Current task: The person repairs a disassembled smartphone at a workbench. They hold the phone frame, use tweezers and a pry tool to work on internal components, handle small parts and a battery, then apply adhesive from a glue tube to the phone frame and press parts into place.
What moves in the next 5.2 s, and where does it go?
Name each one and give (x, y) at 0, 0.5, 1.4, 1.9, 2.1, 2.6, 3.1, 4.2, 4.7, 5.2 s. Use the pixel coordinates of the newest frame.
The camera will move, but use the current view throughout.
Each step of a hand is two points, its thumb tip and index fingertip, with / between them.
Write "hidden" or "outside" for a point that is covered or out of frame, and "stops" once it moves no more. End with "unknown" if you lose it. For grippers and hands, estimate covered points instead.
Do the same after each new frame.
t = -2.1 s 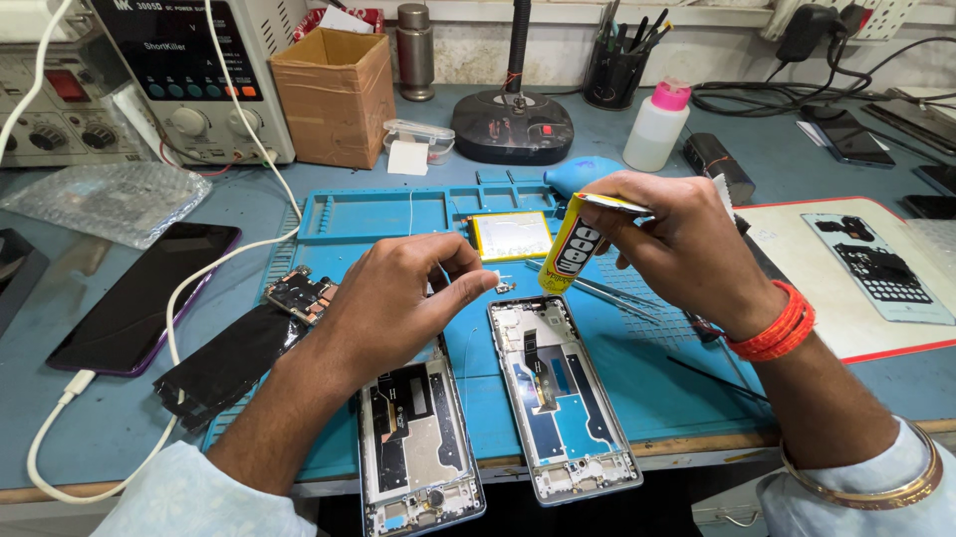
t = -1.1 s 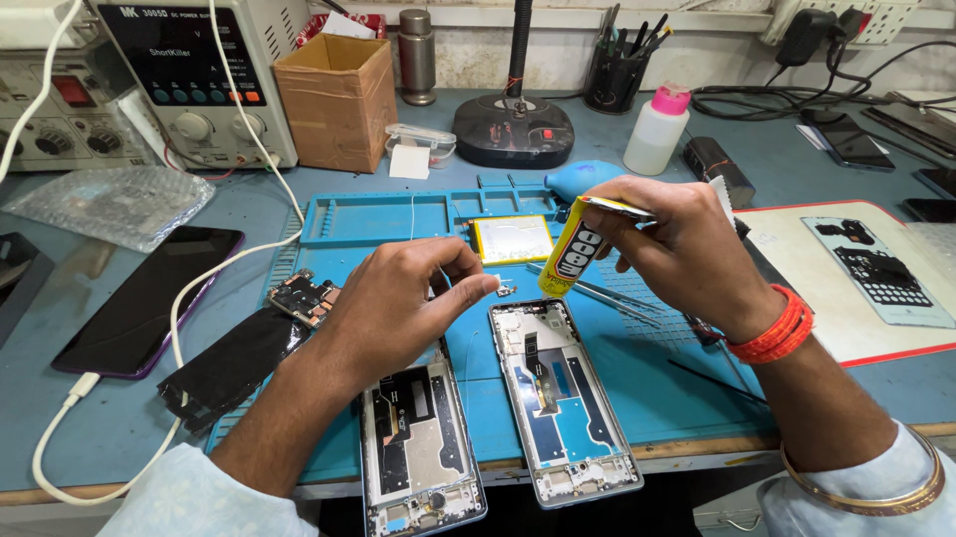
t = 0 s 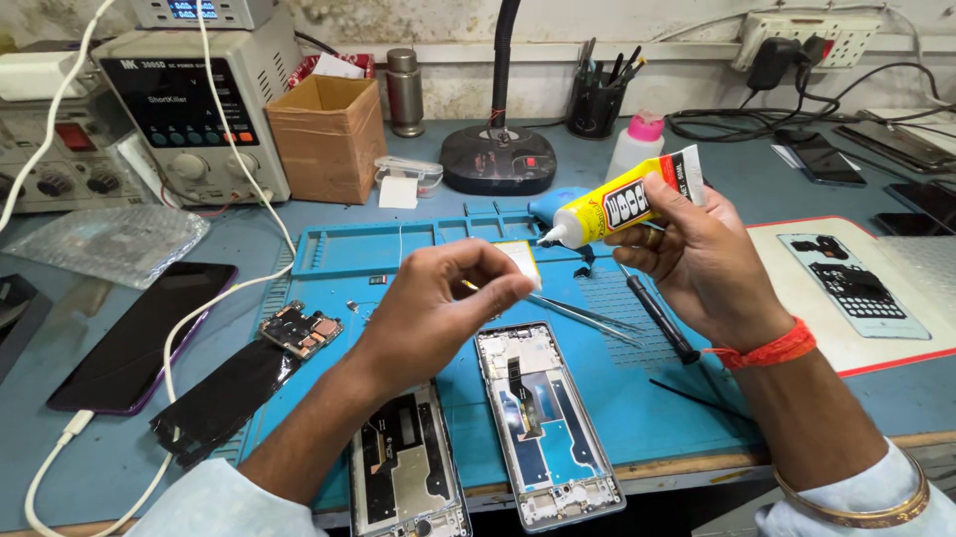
yellow glue tube: (624, 204) (623, 206) (619, 210) (620, 208) (620, 208) (592, 230) (501, 238) (479, 277) (481, 284) (491, 284)
white glue tube cap: hidden hidden hidden hidden hidden hidden (395, 194) (539, 267) (546, 275) (541, 291)
left hand: (527, 286)/(520, 289) (508, 261)/(500, 260) (506, 264)/(500, 262) (505, 266)/(499, 264) (506, 265)/(498, 264) (504, 267)/(498, 265) (462, 218)/(500, 192) (531, 307)/(507, 277) (529, 320)/(516, 277) (522, 323)/(523, 267)

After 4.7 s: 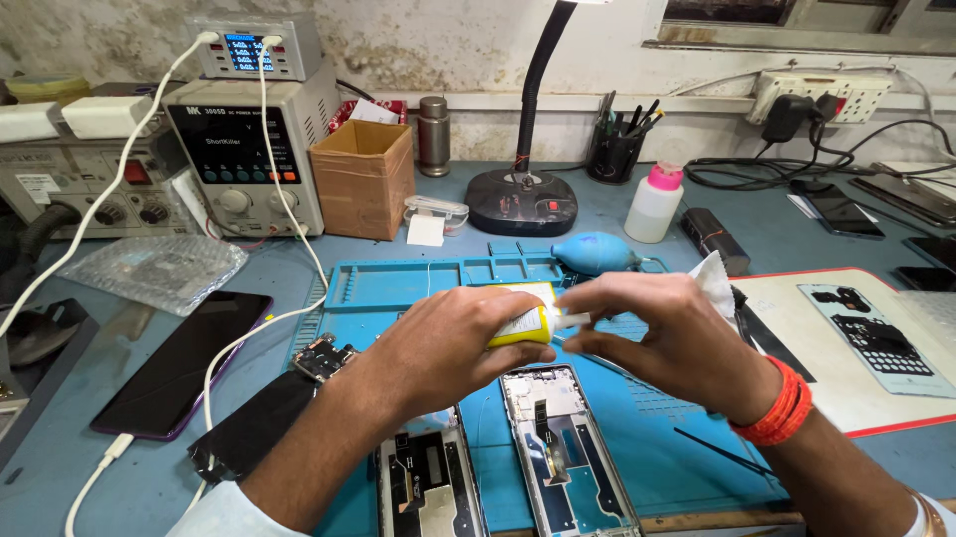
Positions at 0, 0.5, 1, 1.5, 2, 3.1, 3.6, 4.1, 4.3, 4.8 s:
yellow glue tube: (511, 325) (521, 326) (423, 233) (383, 263) (385, 272) (356, 278) stops
white glue tube cap: (574, 319) (566, 333) (469, 227) (417, 261) (417, 270) stops
silver phone frame with open cutouts: (565, 456) (565, 456) (565, 456) (565, 456) (566, 439) (597, 428) (595, 428) (582, 435) stops
tiny phone flex component: (515, 355) (515, 355) (515, 355) (515, 355) (515, 355) (519, 355) (519, 354) (546, 348) (560, 349) (526, 364)
left hand: (552, 361)/(539, 317) (545, 363)/(547, 308) (453, 261)/(448, 214) (372, 267)/(403, 250) (397, 279)/(413, 230) (515, 358)/(529, 311) (513, 351)/(532, 311) (545, 352)/(545, 307) (550, 355)/(540, 312) (522, 368)/(507, 336)
right hand: (575, 334)/(576, 318) (566, 339)/(601, 360) (596, 304)/(588, 335) (563, 453)/(580, 349) (541, 480)/(566, 352) (620, 484)/(589, 355) (621, 485)/(592, 358) (617, 369)/(607, 348) (585, 365)/(578, 350) (548, 375)/(546, 355)

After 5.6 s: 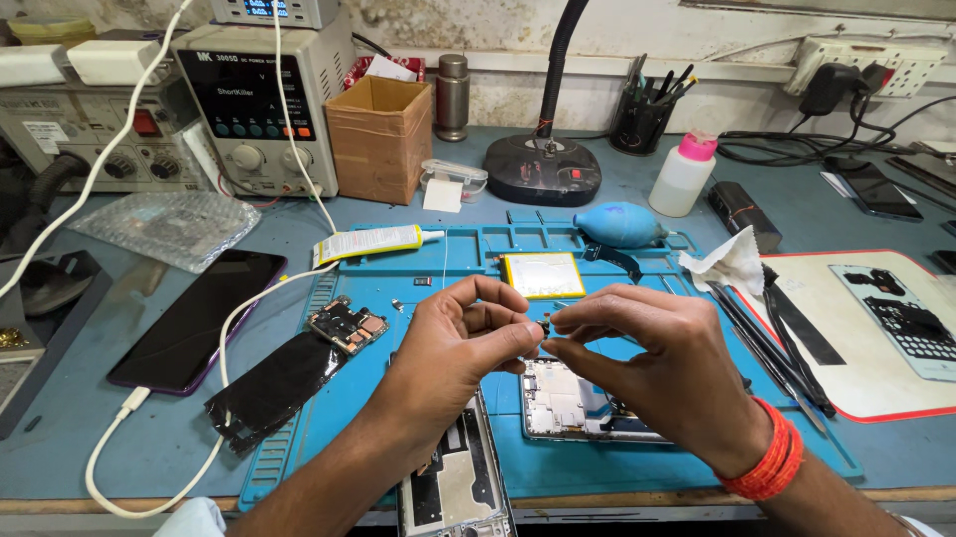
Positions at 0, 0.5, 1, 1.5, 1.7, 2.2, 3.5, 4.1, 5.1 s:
silver phone frame with open cutouts: (609, 409) (609, 409) (609, 409) (609, 409) (609, 409) (609, 409) (609, 409) (553, 411) (554, 411)
tiny phone flex component: (545, 325) (544, 338) (551, 342) (545, 338) (547, 336) (540, 358) (531, 376) stops
left hand: (537, 330)/(527, 317) (537, 343)/(528, 315) (541, 343)/(530, 314) (534, 341)/(518, 305) (532, 340)/(516, 306) (513, 368)/(508, 329) (517, 382)/(519, 343) (511, 379)/(515, 358) (508, 375)/(512, 356)
right hand: (558, 354)/(562, 326) (555, 362)/(552, 335) (558, 365)/(558, 345) (554, 363)/(556, 341) (553, 362)/(559, 338) (548, 376)/(551, 353) (533, 392)/(550, 372) (562, 409)/(543, 394) (561, 409)/(527, 381)

